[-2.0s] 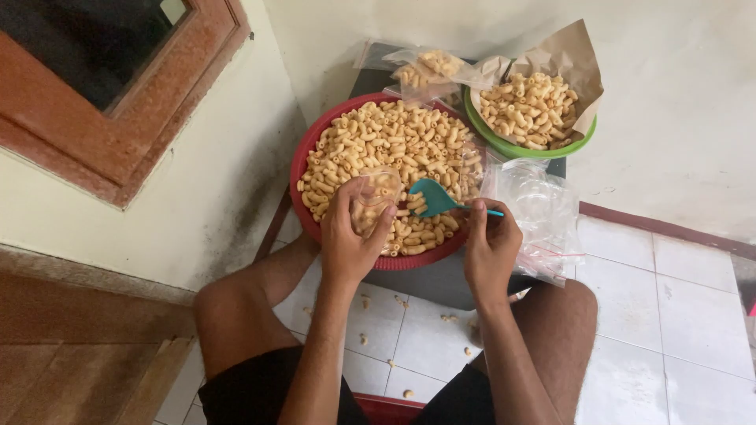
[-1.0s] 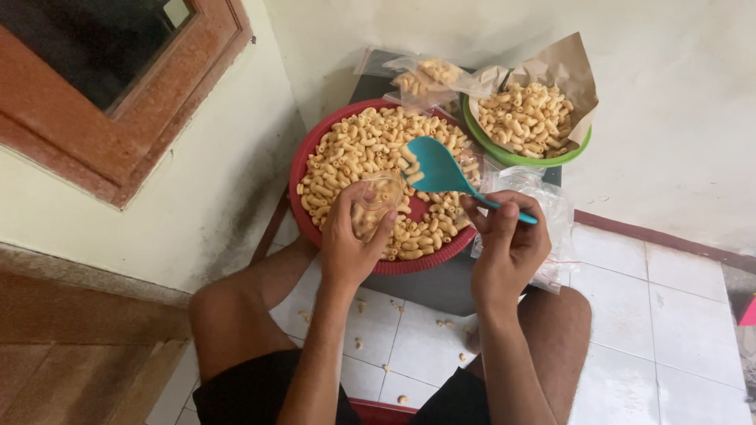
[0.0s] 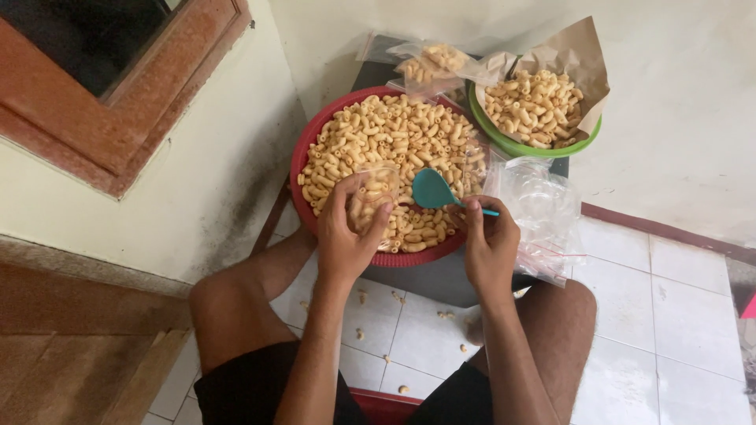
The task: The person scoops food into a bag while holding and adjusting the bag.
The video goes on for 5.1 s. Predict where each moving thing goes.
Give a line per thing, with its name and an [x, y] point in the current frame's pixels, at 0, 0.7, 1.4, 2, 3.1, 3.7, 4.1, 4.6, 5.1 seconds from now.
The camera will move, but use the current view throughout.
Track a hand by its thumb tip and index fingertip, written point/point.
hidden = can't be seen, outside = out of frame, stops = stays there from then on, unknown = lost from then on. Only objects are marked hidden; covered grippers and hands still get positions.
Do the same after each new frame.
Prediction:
teal plastic spoon: [450, 199] [454, 202] [453, 202] [446, 207] [451, 184] [435, 206] [453, 198] stops
right hand: [475, 200]/[465, 202] [478, 197]/[466, 201] [488, 198]/[471, 204] [483, 199]/[463, 209] [485, 218]/[474, 212] [462, 199]/[448, 207] [497, 198]/[474, 204] [491, 197]/[469, 206] [499, 197]/[473, 203]

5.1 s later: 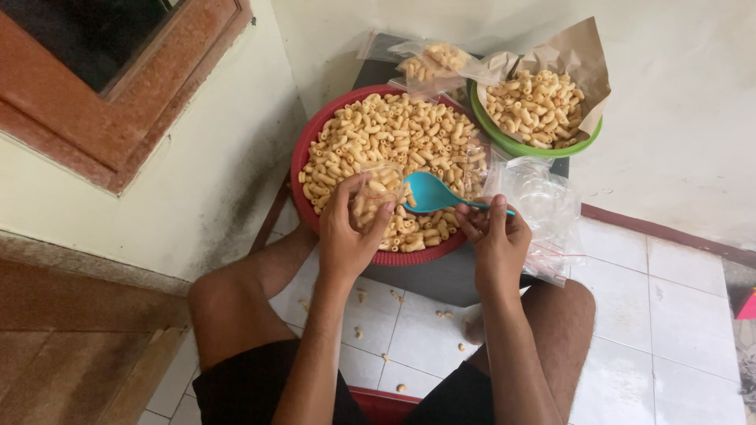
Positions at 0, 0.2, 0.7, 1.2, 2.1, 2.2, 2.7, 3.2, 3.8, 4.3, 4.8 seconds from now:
teal plastic spoon: [452, 198] [460, 190] [424, 182] [448, 197] [437, 198] [442, 197] stops
left hand: [395, 204]/[369, 174] [394, 203]/[368, 173] [392, 204]/[363, 174] [379, 200]/[353, 173] [382, 199]/[356, 174] [382, 199]/[356, 175] [385, 201]/[358, 175] [385, 202]/[360, 176] stops
right hand: [501, 197]/[475, 203] [517, 194]/[489, 197] [463, 210]/[454, 204] [469, 200]/[463, 204] [478, 193]/[458, 199] [488, 193]/[467, 199] [495, 193]/[471, 200] [487, 195]/[471, 201] [485, 195]/[467, 201] [477, 195]/[464, 202] [487, 192]/[466, 200]

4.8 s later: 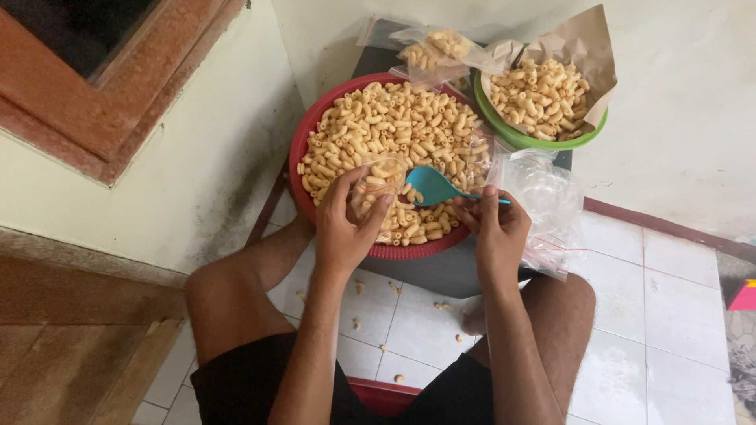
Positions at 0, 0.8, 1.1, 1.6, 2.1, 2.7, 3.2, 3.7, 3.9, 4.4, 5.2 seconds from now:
teal plastic spoon: [451, 191] [480, 158] [439, 173] [467, 175] [433, 191] [445, 187] [428, 170] [453, 190] [464, 197] stops
small clear zip bag: [377, 187] [378, 190] [376, 190] [370, 190] [368, 191] [366, 190] [369, 189] [387, 170] [427, 156] [460, 167] [413, 187]
left hand: [394, 197]/[368, 169] [398, 200]/[371, 169] [398, 197]/[369, 166] [385, 195]/[360, 168] [385, 194]/[360, 167] [384, 194]/[361, 167] [389, 196]/[362, 168] [409, 179]/[384, 148] [445, 167]/[424, 133] [488, 164]/[450, 132] [427, 199]/[404, 167]
right hand: [492, 185]/[470, 193] [547, 175]/[516, 173] [477, 199]/[462, 195] [502, 197]/[488, 195] [464, 186]/[445, 195] [498, 187]/[474, 191] [486, 191]/[462, 187] [484, 191]/[474, 190] [476, 198]/[482, 195] [475, 210]/[480, 165] [432, 219]/[441, 188]

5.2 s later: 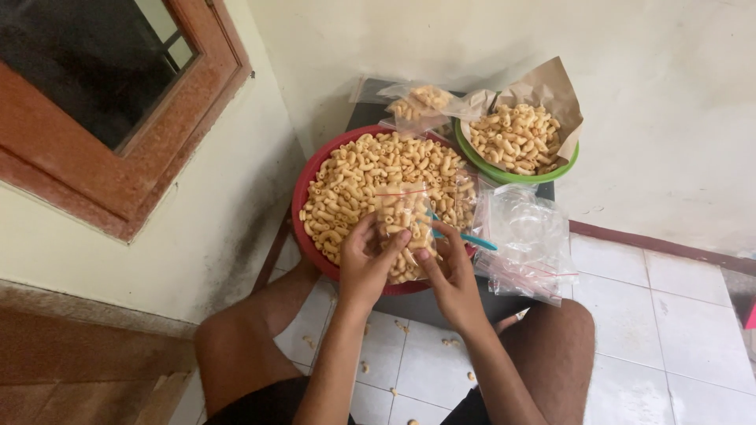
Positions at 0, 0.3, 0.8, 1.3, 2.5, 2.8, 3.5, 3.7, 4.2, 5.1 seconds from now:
small clear zip bag: [404, 224] [401, 230] [403, 234] [401, 236] [402, 246] [405, 248] [406, 251] [405, 250] [406, 252] [405, 257]
left hand: [416, 234]/[395, 207] [412, 230]/[391, 208] [397, 228]/[382, 214] [394, 229]/[383, 216] [401, 238]/[385, 218] [397, 232]/[383, 218] stops
right hand: [424, 252]/[430, 223] [417, 255]/[416, 220] [423, 252]/[416, 225] [419, 257]/[413, 226] [418, 256]/[403, 239] [423, 251]/[409, 224] [425, 254]/[407, 235] [426, 254]/[412, 233] [427, 250]/[420, 223] [427, 253]/[426, 221]

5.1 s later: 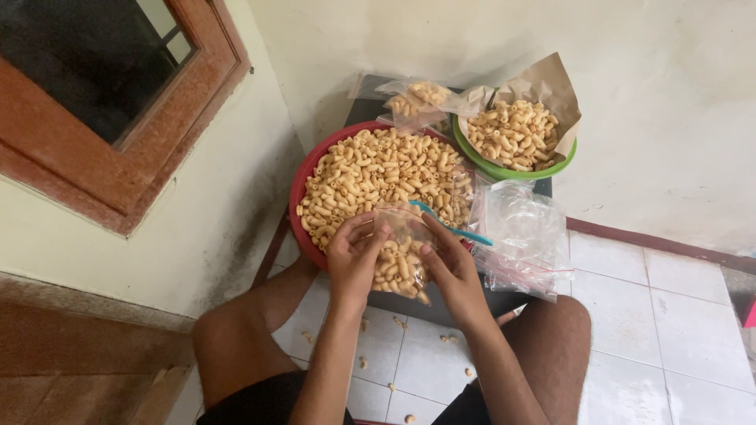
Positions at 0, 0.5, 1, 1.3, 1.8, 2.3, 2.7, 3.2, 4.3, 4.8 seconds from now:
small clear zip bag: [400, 251] [407, 253] [426, 262] [442, 283] [466, 285] [484, 268] [481, 267] [479, 248] [436, 72] [436, 72]
left hand: [389, 227]/[374, 213] [384, 222]/[377, 215] [413, 244]/[421, 242] [446, 260]/[458, 259] [478, 268]/[483, 266] [486, 249]/[497, 240] [486, 237]/[493, 228] [484, 205]/[488, 199] [449, 207]/[443, 203] [397, 239]/[392, 229]
right hand: [422, 248]/[422, 216] [424, 250]/[421, 215] [449, 258]/[467, 232] [466, 267]/[465, 262] [491, 273]/[491, 276] [524, 268]/[526, 270] [543, 267]/[546, 274] [567, 258]/[570, 267] [549, 250]/[551, 255] [518, 247]/[523, 236]

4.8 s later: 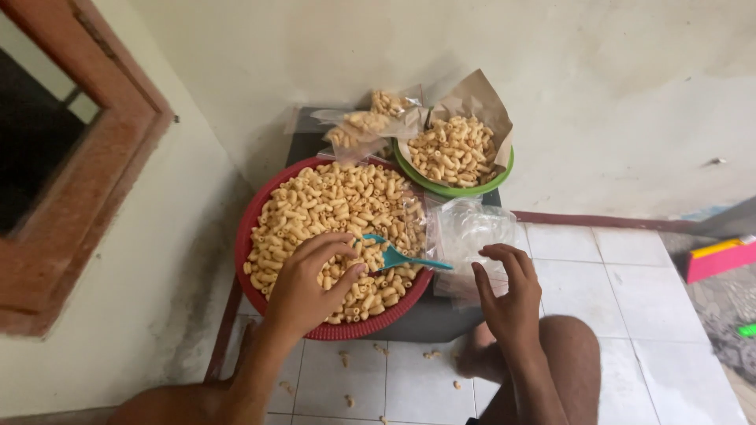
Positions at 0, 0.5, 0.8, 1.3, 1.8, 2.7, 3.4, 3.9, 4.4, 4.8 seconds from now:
small clear zip bag: hidden [454, 218] [440, 231] [416, 231] [359, 263] [354, 291] [361, 247] [373, 230] [366, 230] [318, 279]
left hand: [361, 269]/[357, 259] [338, 264]/[340, 259] [349, 263]/[344, 260] [365, 261]/[364, 225] [349, 240]/[360, 230] [351, 263]/[363, 249] [346, 271]/[338, 256] [335, 256]/[338, 241] [330, 280]/[318, 210] [333, 315]/[333, 248]
right hand: [478, 265]/[481, 254] [445, 248]/[444, 241] [456, 234]/[448, 229] [446, 247]/[439, 247] [384, 257]/[370, 231] [366, 261]/[355, 262] [387, 251]/[388, 244] [412, 233]/[412, 229] [399, 238]/[400, 234] [323, 294]/[330, 299]

